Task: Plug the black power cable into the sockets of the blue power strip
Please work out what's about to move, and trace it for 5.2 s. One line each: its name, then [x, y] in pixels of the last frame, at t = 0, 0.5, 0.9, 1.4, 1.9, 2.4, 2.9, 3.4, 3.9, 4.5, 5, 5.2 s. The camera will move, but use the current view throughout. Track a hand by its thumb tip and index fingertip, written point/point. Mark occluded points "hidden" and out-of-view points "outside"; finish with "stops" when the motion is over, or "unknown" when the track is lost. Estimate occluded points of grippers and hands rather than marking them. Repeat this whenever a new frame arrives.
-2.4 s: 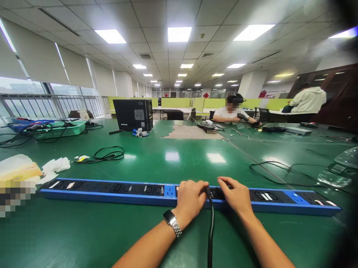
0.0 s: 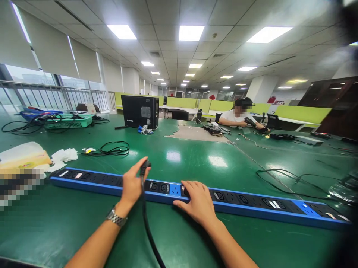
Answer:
black power cable with plug: [144, 211] [129, 218] [131, 218] [169, 218] [176, 218] [133, 216] [133, 219] [135, 217] [230, 215] [227, 221] [221, 223] [195, 218]
left hand: [150, 169]/[148, 160] [146, 185]/[149, 177] [144, 194]/[144, 168] [146, 195]/[143, 168] [173, 198]/[176, 181] [145, 175]/[145, 167] [146, 189]/[148, 174] [139, 191]/[144, 167] [152, 191]/[150, 169] [208, 202]/[211, 187] [208, 191]/[216, 185] [186, 182]/[190, 172]
right hand: [175, 202]/[180, 182] [176, 199]/[180, 183] [146, 192]/[148, 178] [176, 186]/[174, 179] [180, 200]/[182, 178] [178, 200]/[181, 183] [174, 197]/[177, 182] [141, 183]/[140, 175] [211, 189]/[211, 184] [210, 194]/[208, 186] [207, 203]/[208, 187] [205, 205]/[210, 186]

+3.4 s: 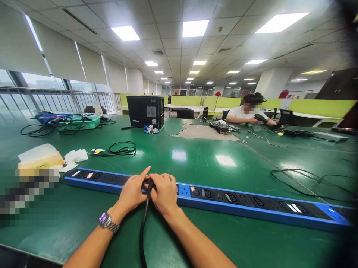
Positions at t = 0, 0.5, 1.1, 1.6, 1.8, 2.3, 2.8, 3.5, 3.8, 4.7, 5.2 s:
black power cable with plug: [144, 218] [244, 219] [241, 225] [234, 226] [206, 221] [187, 223] [212, 224] [240, 228] [234, 231] [241, 227] [179, 222]
left hand: [147, 192]/[151, 168] [160, 192]/[158, 169] [219, 204]/[222, 188] [219, 193]/[227, 186] [195, 182]/[199, 173] [182, 195]/[190, 184] [183, 203]/[186, 173] [197, 198]/[198, 183] [221, 204]/[228, 190] [226, 186]/[236, 179] [183, 189]/[187, 180]
right hand: [149, 184]/[148, 175] [222, 191]/[221, 184] [221, 196]/[218, 187] [218, 205]/[218, 188] [216, 207]/[220, 187] [207, 203]/[210, 184] [207, 190]/[207, 181] [223, 197]/[221, 188] [223, 200]/[219, 190] [221, 206]/[218, 191] [216, 206]/[218, 188]

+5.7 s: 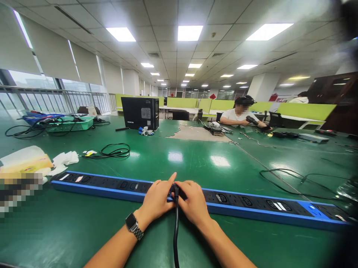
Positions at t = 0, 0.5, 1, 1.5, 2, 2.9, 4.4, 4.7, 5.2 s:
black power cable with plug: [177, 220] [229, 223] [223, 223] [226, 225] [225, 227] [180, 222] [225, 223] [224, 224] [224, 228]
left hand: [173, 201]/[177, 173] [177, 205]/[177, 175] [176, 203]/[179, 177] [196, 205]/[198, 189] [214, 196]/[223, 191] [177, 193]/[182, 183] [173, 205]/[177, 181] [173, 205]/[177, 182] [204, 207]/[208, 193]
right hand: [177, 193]/[174, 183] [215, 193]/[216, 187] [211, 194]/[210, 187] [212, 199]/[210, 189] [211, 206]/[210, 190] [207, 207]/[211, 189] [213, 194]/[213, 187] [211, 196]/[210, 188] [211, 206]/[213, 189]

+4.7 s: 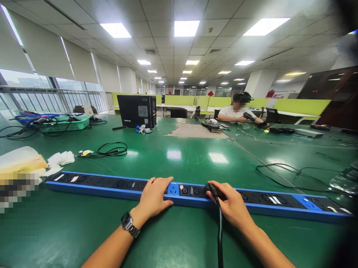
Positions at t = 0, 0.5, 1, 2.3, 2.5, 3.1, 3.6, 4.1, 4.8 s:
black power cable with plug: [220, 219] [221, 222] [221, 223] [176, 220] [175, 220] [174, 220] [174, 217] [252, 214] [227, 223]
left hand: [171, 202]/[174, 179] [201, 202]/[205, 189] [211, 191]/[220, 186] [178, 188]/[179, 180] [177, 187]/[179, 180] [175, 194]/[178, 179] [168, 196]/[174, 175] [173, 201]/[175, 176] [173, 200]/[176, 177]
right hand: [208, 192]/[207, 184] [208, 201]/[210, 184] [211, 201]/[210, 186] [206, 202]/[212, 186] [206, 202]/[211, 185] [206, 201]/[211, 185] [173, 193]/[170, 181] [224, 176]/[223, 177] [205, 184]/[203, 186]

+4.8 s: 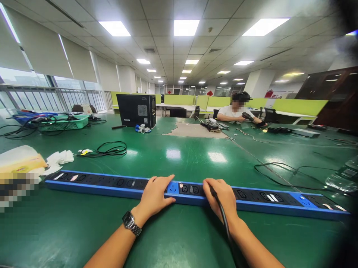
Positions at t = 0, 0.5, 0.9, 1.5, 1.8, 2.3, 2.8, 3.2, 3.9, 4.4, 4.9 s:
black power cable with plug: [225, 220] [223, 225] [223, 225] [223, 229] [225, 230] [229, 229] [167, 220] [165, 223] [174, 226] [173, 226] [141, 226]
left hand: [173, 199]/[175, 176] [174, 197]/[175, 177] [196, 193]/[197, 183] [218, 191]/[214, 190] [217, 192]/[213, 192] [229, 182]/[221, 179] [175, 178]/[171, 179] [177, 183]/[172, 182] [180, 191]/[175, 181] [178, 185]/[174, 182] [152, 179]/[151, 180]
right hand: [204, 183]/[201, 184] [203, 188]/[202, 184] [202, 196]/[211, 183] [213, 197]/[214, 184] [214, 196]/[214, 185] [203, 199]/[213, 185] stops

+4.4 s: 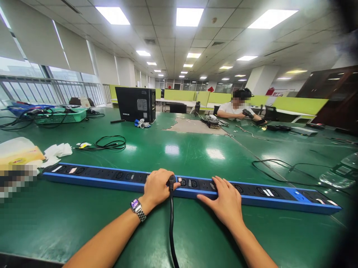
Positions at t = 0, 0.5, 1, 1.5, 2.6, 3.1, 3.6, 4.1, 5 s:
black power cable with plug: [172, 217] [141, 217] [130, 217] [122, 217] [166, 215] [167, 215] [170, 214] [172, 215] [229, 210]
left hand: [178, 179]/[174, 176] [152, 173]/[150, 174] [147, 171]/[145, 173] [145, 175]/[144, 174] [177, 184]/[177, 180] [178, 183]/[177, 179] [169, 187]/[171, 168] [170, 188]/[170, 174] [176, 196]/[169, 174]
right hand: [200, 192]/[212, 178] [200, 192]/[212, 178] [199, 192]/[212, 178] [200, 193]/[212, 179] [200, 193]/[212, 178] [200, 193]/[212, 179] [174, 189]/[175, 175] [171, 180]/[169, 172] [209, 179]/[208, 172]

